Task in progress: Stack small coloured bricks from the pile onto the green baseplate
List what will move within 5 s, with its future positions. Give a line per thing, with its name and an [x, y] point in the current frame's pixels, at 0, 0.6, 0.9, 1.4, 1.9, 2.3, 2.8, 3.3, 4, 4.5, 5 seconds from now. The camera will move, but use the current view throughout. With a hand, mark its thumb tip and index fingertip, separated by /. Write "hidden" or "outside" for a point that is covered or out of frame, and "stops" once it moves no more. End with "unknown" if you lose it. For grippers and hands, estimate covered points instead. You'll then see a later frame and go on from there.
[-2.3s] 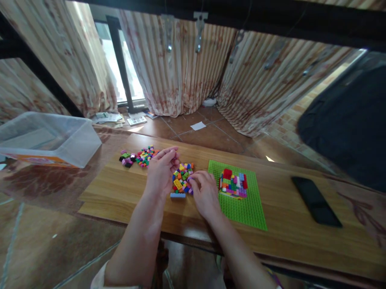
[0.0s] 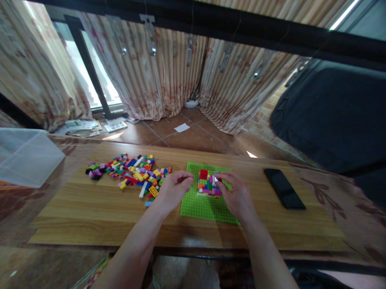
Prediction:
small magenta brick: hidden hidden hidden hidden hidden hidden hidden hidden [173, 197] [174, 197] [185, 189]
left hand: [195, 179]/[197, 181] [195, 180]/[196, 181] [194, 180]/[196, 181] [193, 180]/[195, 181] [194, 183]/[197, 184] [194, 183]/[197, 185] [193, 183]/[197, 185] [190, 180]/[193, 181] [157, 159]/[159, 159] [160, 162]/[161, 161] [167, 165]/[169, 163]
right hand: [218, 180]/[213, 178] [217, 180]/[214, 178] [220, 179]/[216, 176] [218, 181]/[214, 180] [218, 182]/[215, 182] [224, 174]/[227, 169] [217, 175]/[219, 170] [227, 172]/[228, 168] [178, 201]/[172, 200] [177, 197]/[174, 198] [189, 192]/[184, 192]

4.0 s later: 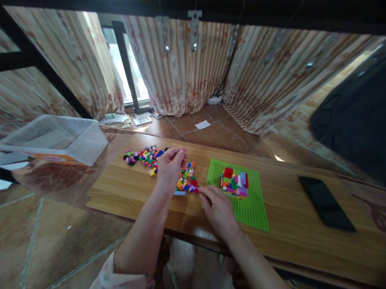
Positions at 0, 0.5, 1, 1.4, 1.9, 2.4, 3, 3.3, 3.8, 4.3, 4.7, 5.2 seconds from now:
long white brick: [169, 179] [169, 179] [169, 179] [169, 179] [169, 179] [169, 179] [169, 179] [169, 179] [169, 179] [168, 183] [184, 172] [196, 168]
small dark blue brick: hidden hidden hidden hidden hidden hidden hidden hidden hidden hidden [187, 173] [198, 171]
small magenta brick: [197, 189] [197, 189] [211, 183] [221, 181] [201, 188] hidden hidden hidden [197, 190] stops
left hand: [187, 151]/[188, 152] [189, 155]/[190, 154] [196, 158]/[196, 156] [202, 160]/[202, 160] [188, 154]/[189, 153] [184, 153]/[185, 152] [173, 149]/[174, 149] [171, 148]/[171, 148] [170, 148]/[170, 148] [170, 148]/[170, 148] [187, 164]/[187, 166] [201, 173]/[201, 175]
right hand: [202, 194]/[195, 192] [200, 190]/[197, 191] [215, 187]/[209, 186] [224, 184]/[218, 181] [203, 191]/[198, 188] [192, 190]/[189, 184] [189, 186]/[184, 183] [176, 190]/[172, 186] [168, 188]/[168, 178] [169, 189]/[167, 175] [182, 179]/[189, 160] [201, 172]/[200, 167]

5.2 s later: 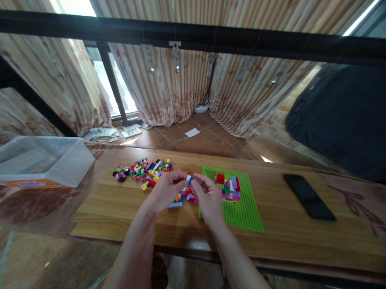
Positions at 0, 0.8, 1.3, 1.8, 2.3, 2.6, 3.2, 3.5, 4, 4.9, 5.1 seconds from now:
long white brick: [188, 178] [178, 179] hidden hidden hidden hidden hidden hidden hidden hidden hidden
small dark blue brick: [191, 181] [197, 182] [195, 190] stops
small light purple brick: hidden [190, 199] [190, 199] [191, 197] [238, 184] [236, 183] [234, 186] [235, 188] [235, 188] [235, 188] hidden
left hand: [193, 183]/[194, 185] [180, 186]/[182, 187] [168, 189]/[173, 191] [173, 182]/[175, 185] [180, 178]/[183, 180] [185, 179]/[188, 182] [183, 179]/[185, 182] stops
right hand: [193, 182]/[192, 177] [195, 185]/[193, 184] [197, 195]/[195, 197] [195, 198]/[191, 199] [241, 186]/[236, 184] [240, 189]/[234, 185] [236, 189]/[232, 182] [244, 185]/[241, 181] [235, 186]/[235, 181] [240, 182]/[241, 180] [235, 186]/[232, 184]

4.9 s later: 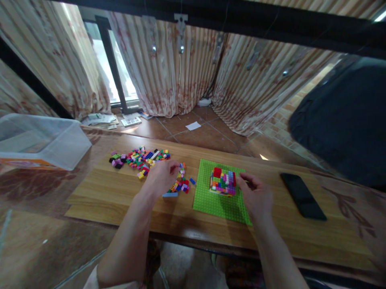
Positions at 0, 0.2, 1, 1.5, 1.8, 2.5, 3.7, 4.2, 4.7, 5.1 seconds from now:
small magenta brick: [186, 190] [186, 190] [188, 190] [234, 180] [234, 182] [232, 185] [230, 186] hidden hidden hidden
right hand: [237, 176]/[238, 175] [231, 180]/[229, 178] [188, 187]/[184, 190] [238, 180]/[234, 180] [237, 182]/[233, 183] [233, 183]/[231, 184] [241, 178]/[244, 177] [202, 194]/[197, 194] [194, 185]/[190, 180] [193, 185]/[186, 180]

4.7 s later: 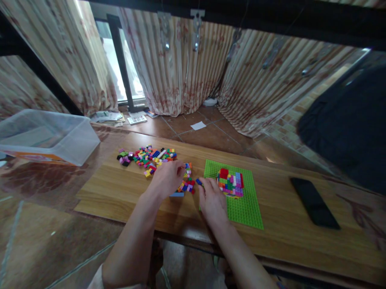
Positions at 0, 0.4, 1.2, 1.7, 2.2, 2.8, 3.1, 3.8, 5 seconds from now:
long light blue brick: [177, 194] [177, 194] [177, 194] [177, 194] [177, 194] [177, 194] [177, 194] [177, 194] [193, 190]
small dark blue brick: [198, 181] [197, 183] [224, 175] stops
left hand: [184, 170]/[186, 174] [187, 171]/[188, 176] [218, 187]/[222, 173] [219, 189]/[224, 175] [220, 190]/[223, 174] [220, 192]/[221, 173] [219, 191]/[223, 174] [183, 159]/[185, 151] [187, 160]/[189, 156]
right hand: [202, 186]/[197, 181] [201, 185]/[193, 180] [228, 174]/[222, 174] [231, 175]/[227, 173] [231, 172]/[233, 168] [231, 171]/[231, 169] [235, 171]/[235, 168] [183, 198]/[179, 194] [193, 193]/[189, 190]

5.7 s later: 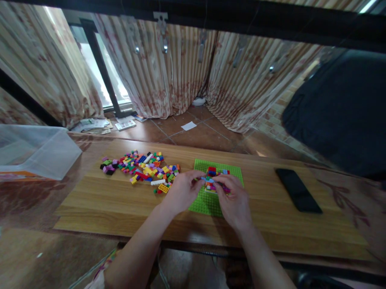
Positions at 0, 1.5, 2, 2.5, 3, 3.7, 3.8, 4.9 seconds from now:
long light blue brick: [207, 179] [215, 179] stops
right hand: [215, 183]/[211, 181] [237, 173]/[238, 175] [228, 184]/[220, 179] [227, 184]/[219, 179] [236, 179]/[229, 176] [227, 184]/[220, 181] [227, 184]/[220, 182] [222, 180]/[228, 181]

